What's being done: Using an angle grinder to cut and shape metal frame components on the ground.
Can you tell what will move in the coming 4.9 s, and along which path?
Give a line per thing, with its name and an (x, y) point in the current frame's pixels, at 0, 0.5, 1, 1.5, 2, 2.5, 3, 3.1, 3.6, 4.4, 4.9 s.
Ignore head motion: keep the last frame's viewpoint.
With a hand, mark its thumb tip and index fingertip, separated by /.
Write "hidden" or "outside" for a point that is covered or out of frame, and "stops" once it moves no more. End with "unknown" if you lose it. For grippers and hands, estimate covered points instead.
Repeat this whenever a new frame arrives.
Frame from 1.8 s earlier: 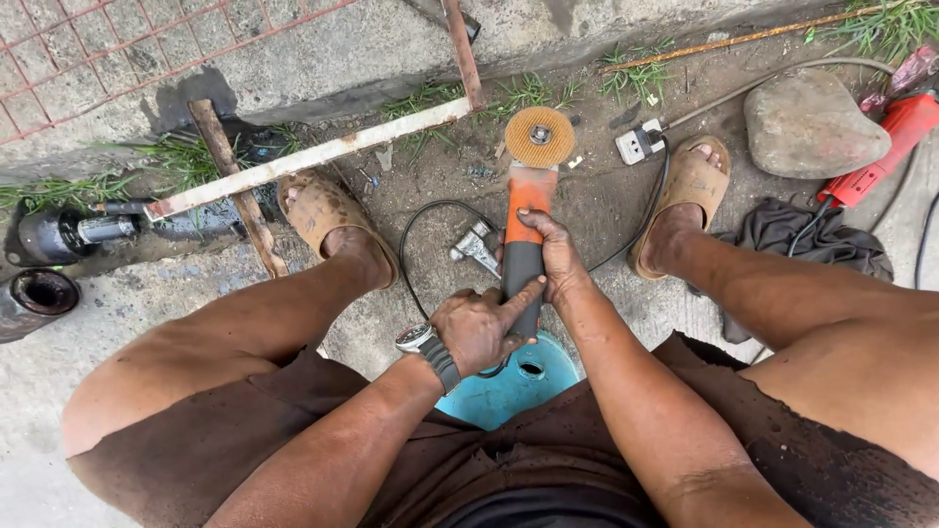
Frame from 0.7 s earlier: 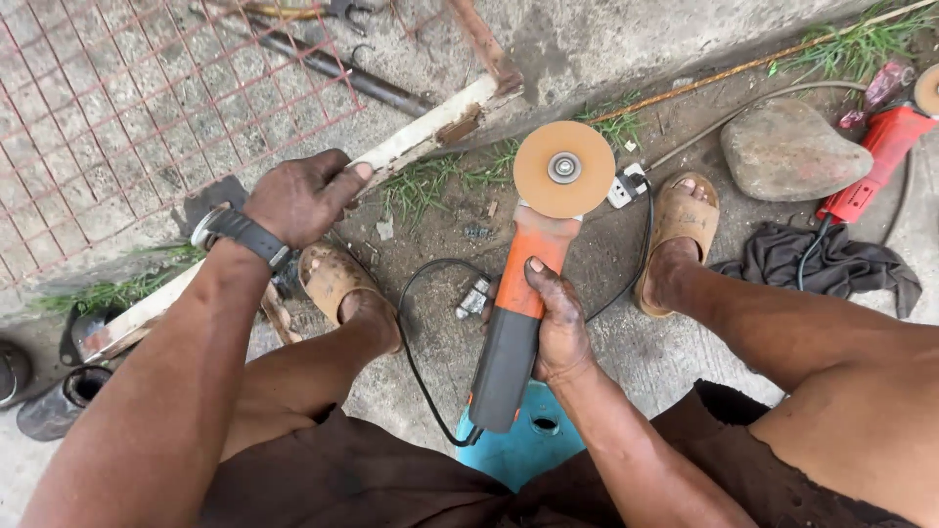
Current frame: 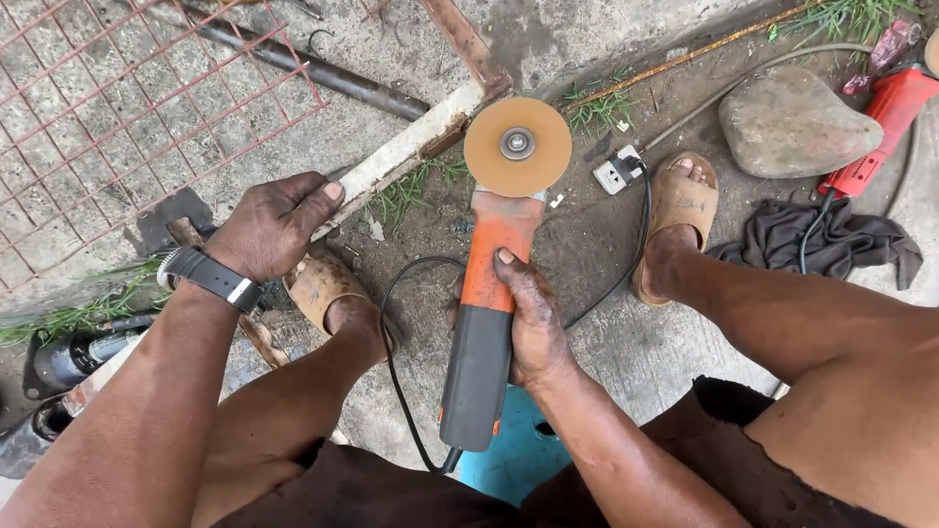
orange and black angle grinder: (491, 271) (487, 270) (489, 271) (493, 276) (486, 272) (484, 273) (480, 277) (478, 278) (493, 279) (491, 290) (479, 287)
white and rusty metal frame: (367, 179) (373, 180) (369, 184) (365, 186) (366, 190) (367, 194) (365, 200) (364, 202) (364, 225) (352, 228) (346, 207)
left hand: (328, 180)/(333, 206) (332, 190)/(336, 205) (320, 204)/(322, 218) (313, 199)/(317, 220) (313, 205)/(313, 225) (313, 207)/(316, 226) (312, 210)/(316, 231) (317, 214)/(319, 234) (334, 241)/(327, 243) (338, 232)/(331, 235) (320, 215)/(318, 236)
right hand: (504, 260)/(481, 265) (500, 259)/(474, 263) (502, 259)/(481, 262) (505, 267)/(490, 261) (498, 260)/(485, 262) (497, 261)/(484, 264) (494, 267)/(480, 270) (493, 266)/(480, 270) (500, 255)/(498, 267) (496, 272)/(497, 276) (488, 272)/(477, 284)

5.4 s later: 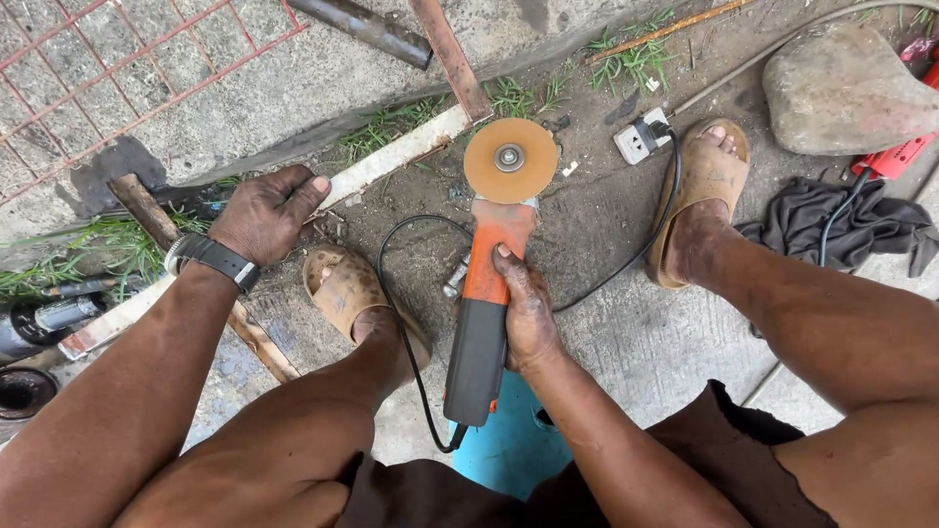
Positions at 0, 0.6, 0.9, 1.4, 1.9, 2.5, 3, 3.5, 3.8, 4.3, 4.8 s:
orange and black angle grinder: (489, 268) (487, 267) (485, 270) (488, 268) (491, 266) (488, 267) (467, 287) (484, 273) (492, 267) stops
left hand: (311, 178)/(309, 204) (314, 180)/(312, 212) (312, 182)/(311, 210) (309, 183)/(303, 206) (306, 178)/(303, 206) (307, 182)/(302, 206) (321, 173)/(322, 200) (325, 179)/(324, 194) (320, 174)/(322, 199) (323, 177)/(325, 203) (314, 179)/(317, 202)
right hand: (505, 255)/(483, 260) (503, 256)/(483, 253) (502, 258)/(481, 256) (505, 255)/(485, 255) (507, 253)/(489, 254) (503, 254)/(487, 257) (482, 270)/(471, 273) (502, 264)/(480, 257) (508, 260)/(489, 253) stops

